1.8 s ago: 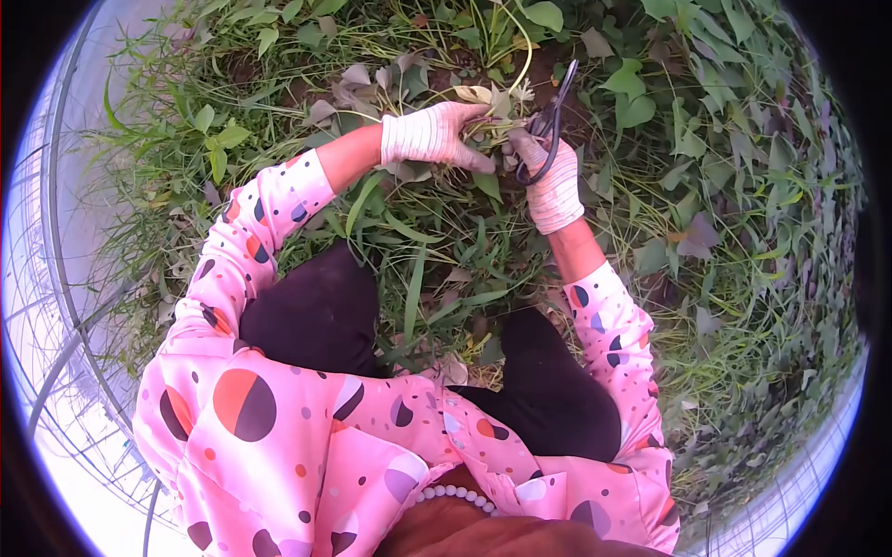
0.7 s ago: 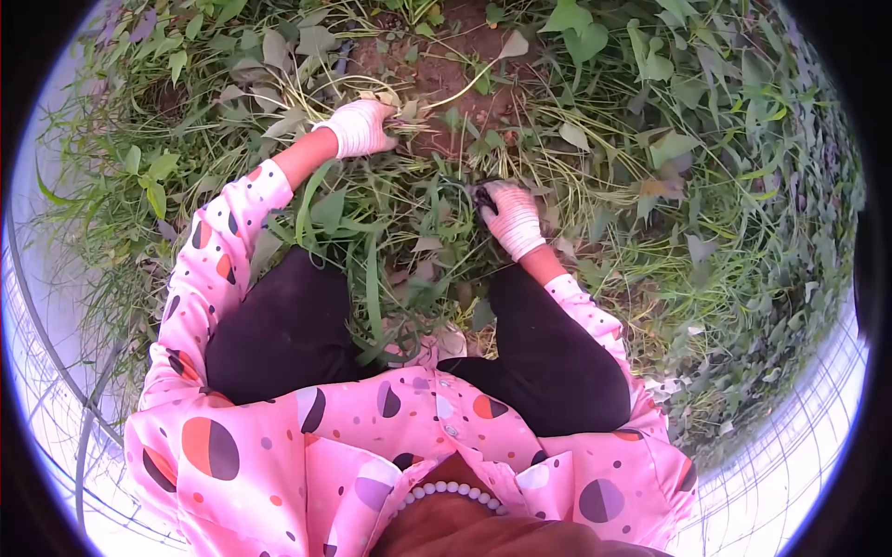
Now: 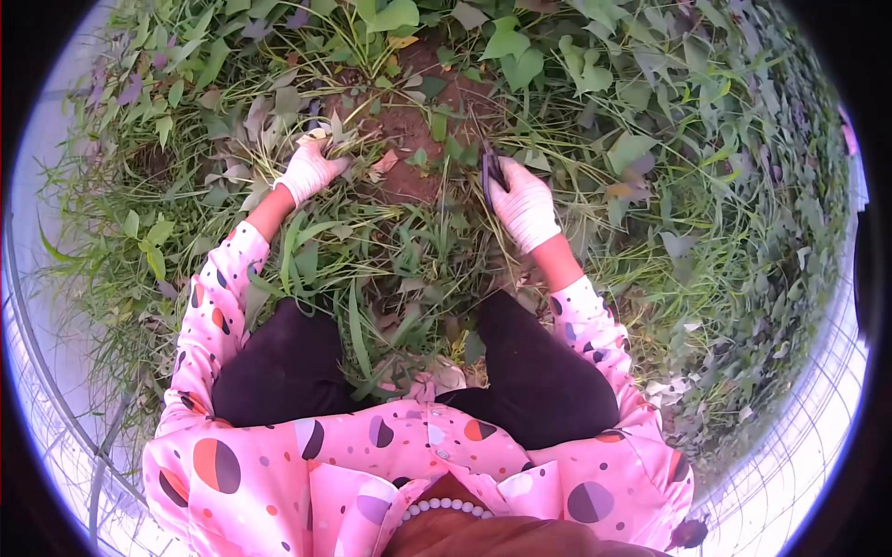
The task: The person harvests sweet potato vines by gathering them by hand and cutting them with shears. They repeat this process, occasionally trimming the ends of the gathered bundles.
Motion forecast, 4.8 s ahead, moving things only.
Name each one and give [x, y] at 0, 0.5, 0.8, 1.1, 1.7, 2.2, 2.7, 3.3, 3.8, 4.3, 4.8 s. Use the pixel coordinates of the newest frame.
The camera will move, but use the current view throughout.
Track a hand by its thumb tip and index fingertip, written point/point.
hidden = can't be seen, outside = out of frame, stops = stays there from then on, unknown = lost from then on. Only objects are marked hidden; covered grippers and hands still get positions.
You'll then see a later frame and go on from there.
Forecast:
black metal shears: [491, 167] [418, 57] [477, 74] [549, 158] [503, 202] [505, 232] [527, 209] [512, 195] [514, 178] [567, 136] [566, 140]
bundle of sweet potato vines: [300, 142] [327, 108] [310, 73] [312, 85] [327, 85] [379, 148] [369, 183] [371, 176] [373, 176] [364, 172] [341, 116]
left hand: [348, 160]/[349, 147] [403, 126]/[394, 106] [349, 89]/[346, 74] [348, 104]/[345, 84] [360, 116]/[348, 88] [443, 192]/[464, 173] [414, 228]/[426, 219] [411, 233]/[424, 219] [413, 233]/[424, 219] [413, 229]/[426, 215] [368, 131]/[368, 118]
right hand: [486, 178]/[492, 165] [430, 70]/[438, 70] [477, 80]/[484, 80] [541, 161]/[541, 159] [496, 199]/[499, 195] [496, 237]/[499, 231] [518, 188]/[512, 215] [508, 185]/[514, 195] [512, 168]/[515, 177] [552, 139]/[558, 136] [569, 152]/[578, 146]

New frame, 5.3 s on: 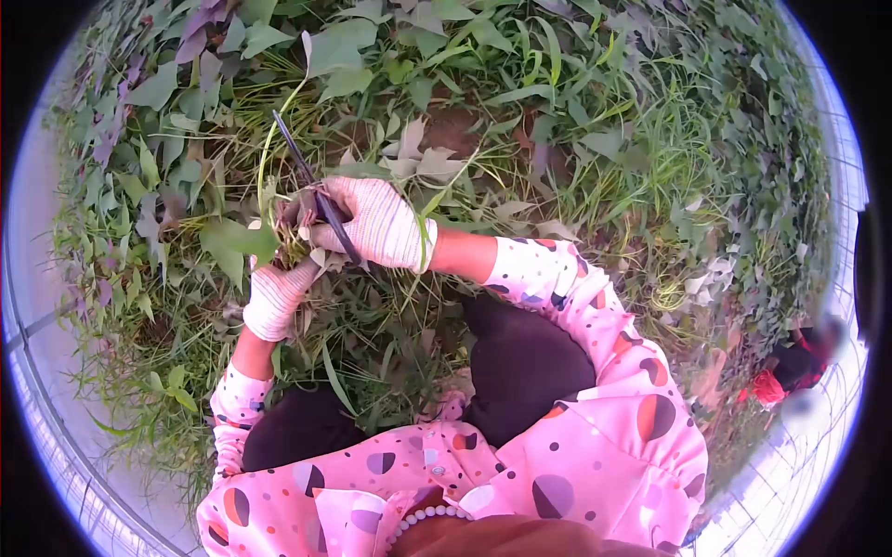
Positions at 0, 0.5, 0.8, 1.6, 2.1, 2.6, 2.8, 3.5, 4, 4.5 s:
black metal shears: [315, 191] [583, 162] [606, 187] [559, 146] [522, 118] [557, 130] [558, 126] [556, 126] [548, 80] [542, 85]
bundle of sweet potato vines: [290, 244] [168, 246] [182, 245] [291, 200] [305, 225] [306, 238] [307, 241] [317, 249] [320, 247] [311, 247]
left hand: [326, 255]/[314, 229] [122, 276]/[123, 253] [142, 278]/[136, 262] [312, 215]/[320, 190] [341, 236]/[342, 211] [333, 248]/[339, 228] [336, 256]/[340, 227] [338, 259]/[351, 243] [343, 251]/[354, 242] [344, 259]/[346, 237]
right hand: [310, 234]/[313, 223] [573, 160]/[575, 163] [603, 178]/[592, 181] [431, 121]/[438, 123] [519, 116]/[513, 120] [554, 134]/[566, 147] [555, 131]/[572, 140] [561, 127]/[572, 127] [545, 94]/[549, 90] [536, 97]/[546, 94]

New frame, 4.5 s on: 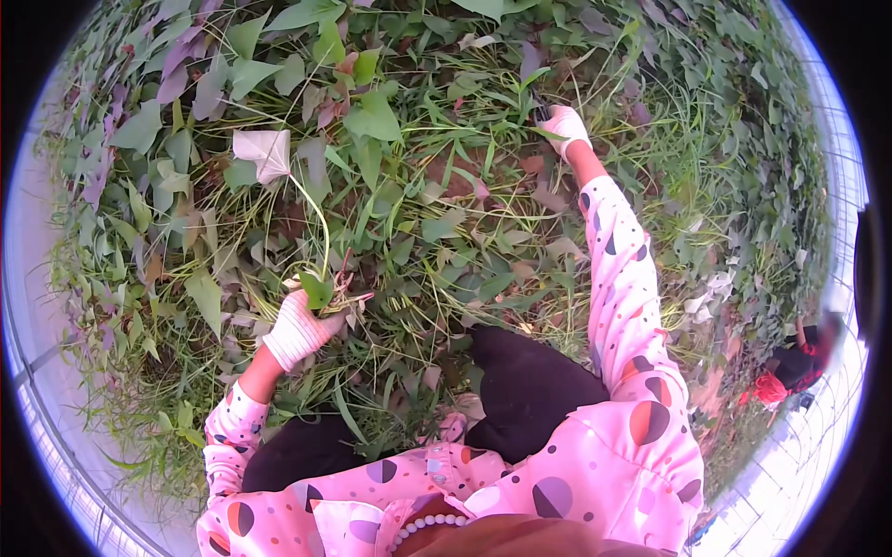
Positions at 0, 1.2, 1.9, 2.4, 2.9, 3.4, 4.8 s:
black metal shears: [541, 110] hidden hidden outside outside outside outside
bundle of sweet potato vines: [309, 297] outside outside outside outside outside outside
left hand: [343, 308]/[344, 285] outside outside outside outside outside outside
right hand: [534, 123]/[545, 119] outside outside outside outside outside outside

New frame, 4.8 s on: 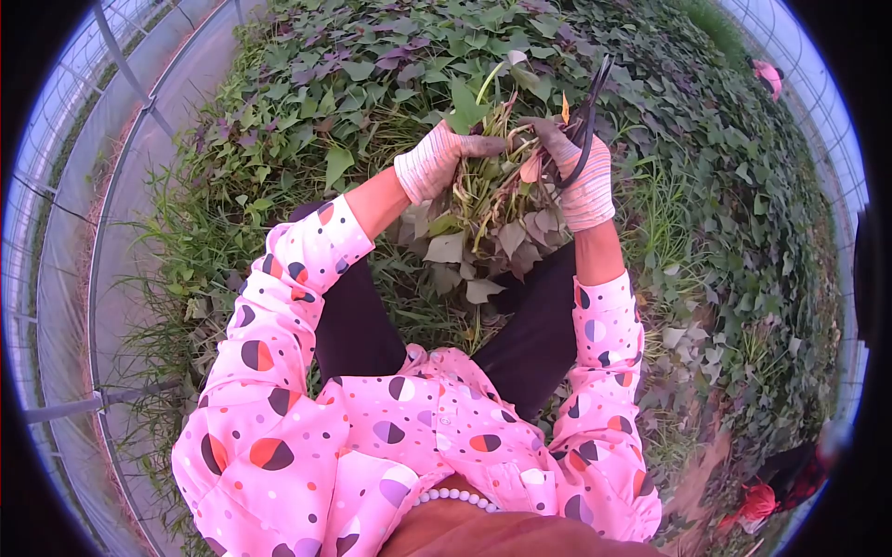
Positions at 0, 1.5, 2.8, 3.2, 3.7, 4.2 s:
black metal shears: [583, 121] [519, 132] [562, 160] [555, 141] [547, 139] [534, 121]
bundle of sweet potato vines: [491, 192] [476, 204] [489, 222] [485, 219] [482, 210] [508, 178]
left hand: [500, 145]/[511, 126] [461, 132]/[475, 128] [484, 207]/[494, 198] [497, 179]/[498, 171] [495, 173]/[499, 164] [519, 223]/[536, 174]
right hand: [538, 126]/[544, 130] [490, 156]/[491, 146] [524, 188]/[528, 173] [523, 179]/[527, 166] [512, 164]/[514, 153] [484, 121]/[497, 114]

